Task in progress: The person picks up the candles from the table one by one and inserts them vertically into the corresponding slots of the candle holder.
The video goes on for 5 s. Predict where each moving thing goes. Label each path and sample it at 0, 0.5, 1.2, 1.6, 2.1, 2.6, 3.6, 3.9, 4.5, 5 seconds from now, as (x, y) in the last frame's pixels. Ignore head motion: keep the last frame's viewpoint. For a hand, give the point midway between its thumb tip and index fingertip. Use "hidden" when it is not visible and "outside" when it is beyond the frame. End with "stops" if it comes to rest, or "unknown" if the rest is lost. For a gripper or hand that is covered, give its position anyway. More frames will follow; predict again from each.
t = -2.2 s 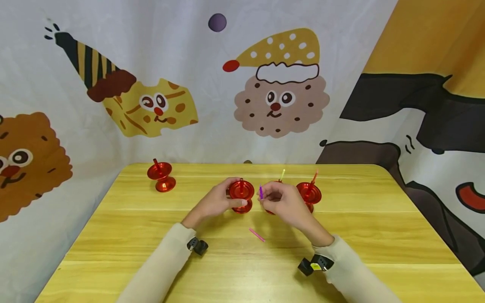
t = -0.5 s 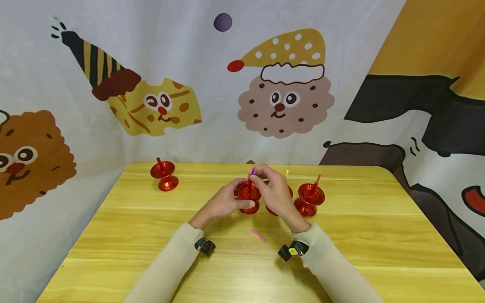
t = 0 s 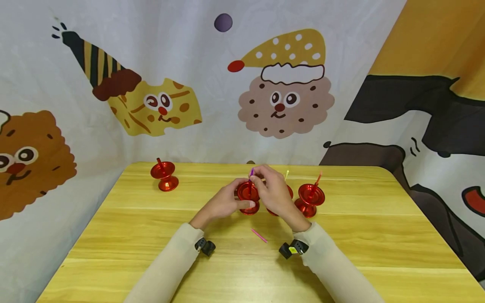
left hand: (253, 191) (253, 191) (254, 191) (254, 191) (255, 191) (251, 190) (182, 157) (155, 152) (152, 161) (162, 167)
right hand: (251, 177) (251, 178) (253, 180) (259, 201) (262, 232) (259, 235) stops

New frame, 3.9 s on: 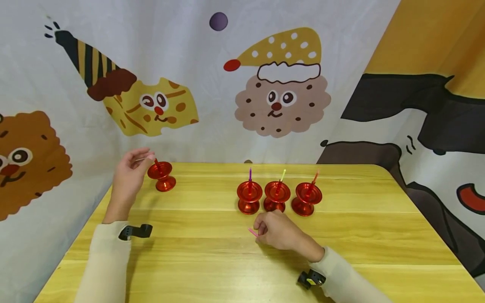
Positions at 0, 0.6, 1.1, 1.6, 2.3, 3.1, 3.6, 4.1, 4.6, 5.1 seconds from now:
red candle holder: (162, 176) (162, 176) (162, 175) (165, 175) (175, 180) (190, 186) (199, 190) (209, 194) (215, 196) (217, 196)
left hand: (152, 152) (149, 162) (159, 167) (162, 169) (172, 174) (189, 181) (200, 186) (210, 190) (216, 192) (220, 191)

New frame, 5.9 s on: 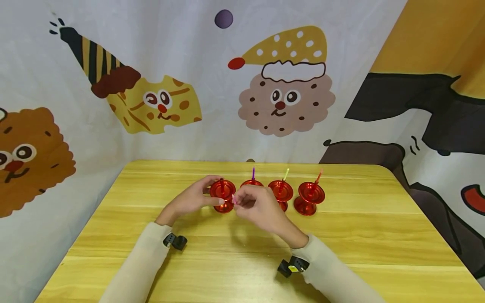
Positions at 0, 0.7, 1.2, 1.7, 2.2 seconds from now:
pink candle: (234, 199) (224, 172) stops
right hand: (236, 207) (224, 176) (223, 176) stops

